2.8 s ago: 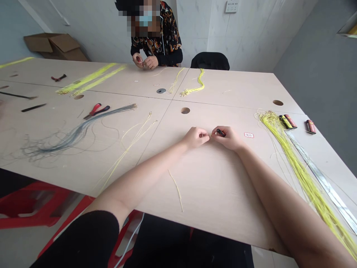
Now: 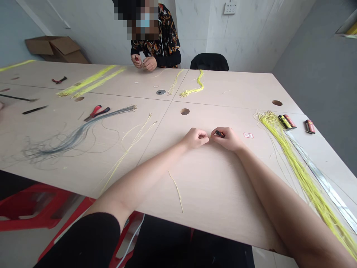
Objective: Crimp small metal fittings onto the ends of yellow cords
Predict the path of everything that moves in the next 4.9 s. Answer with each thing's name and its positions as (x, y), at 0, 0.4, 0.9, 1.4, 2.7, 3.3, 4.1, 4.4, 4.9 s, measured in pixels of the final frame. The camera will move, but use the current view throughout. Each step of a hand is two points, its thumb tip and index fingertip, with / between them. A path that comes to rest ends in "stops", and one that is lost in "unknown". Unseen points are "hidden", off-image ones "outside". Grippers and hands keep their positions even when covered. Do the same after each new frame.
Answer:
black and orange lighter: (220, 135) (221, 133) (229, 122) (215, 130) (213, 135) stops
yellow cord: (209, 137) (208, 136) (206, 130) (205, 133) (207, 129) stops
left hand: (206, 139)/(206, 144) (207, 138)/(207, 143) (205, 131)/(204, 137) (203, 129)/(202, 135) (208, 129)/(206, 137) (208, 130)/(207, 137) stops
right hand: (215, 137)/(213, 139) (215, 136)/(213, 137) (219, 123)/(224, 128) (211, 133)/(215, 136) (209, 131)/(212, 142) stops

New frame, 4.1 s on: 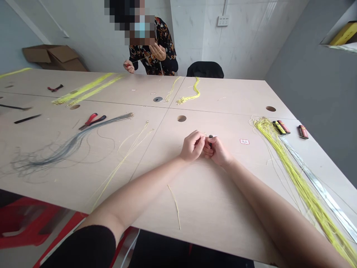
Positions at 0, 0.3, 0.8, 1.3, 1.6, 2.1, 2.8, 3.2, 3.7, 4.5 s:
right hand: (206, 140)/(210, 147) (205, 141)/(210, 148) (205, 141)/(209, 147) (205, 141)/(210, 147) (205, 141)/(210, 147) (206, 139)/(210, 148) (211, 134)/(210, 147) (208, 135)/(211, 148) (208, 134)/(210, 148) (215, 127)/(212, 144)

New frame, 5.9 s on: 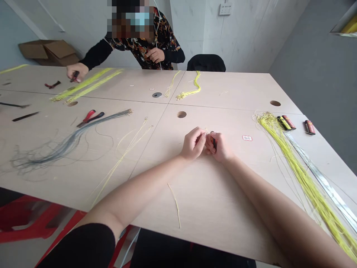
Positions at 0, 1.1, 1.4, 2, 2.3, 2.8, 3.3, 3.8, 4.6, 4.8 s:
black and orange lighter: (213, 139) (212, 139) (212, 139) (212, 139) (214, 140) (211, 139) (212, 139) (211, 138) (221, 131) (220, 133)
right hand: (209, 133)/(213, 145) (209, 133)/(212, 145) (209, 135)/(212, 145) (207, 136)/(210, 149) (209, 135)/(213, 147) (208, 138)/(212, 147) (208, 136)/(212, 144) (207, 137)/(211, 144) (209, 132)/(210, 134) (207, 132)/(208, 136)

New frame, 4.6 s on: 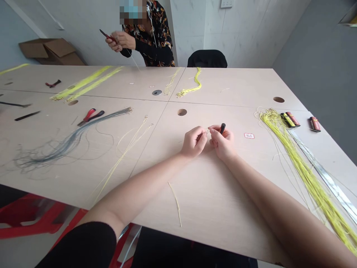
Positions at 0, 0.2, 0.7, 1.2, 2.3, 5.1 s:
left hand: (207, 132)/(203, 141) (206, 133)/(202, 141) (206, 132)/(201, 140) (205, 130)/(200, 139) (201, 129)/(201, 142) (189, 144)/(187, 151)

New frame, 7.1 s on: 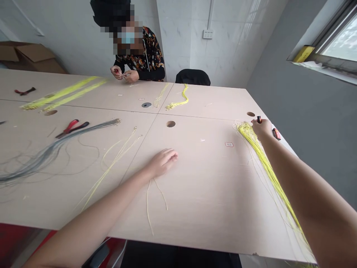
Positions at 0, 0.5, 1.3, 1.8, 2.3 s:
black and orange lighter: (259, 120) (236, 130) (195, 149) (195, 151) (194, 153)
left hand: (178, 156)/(176, 162) (178, 156)/(176, 162) (174, 161)/(172, 165) (134, 144)/(133, 142) (135, 143)/(138, 143)

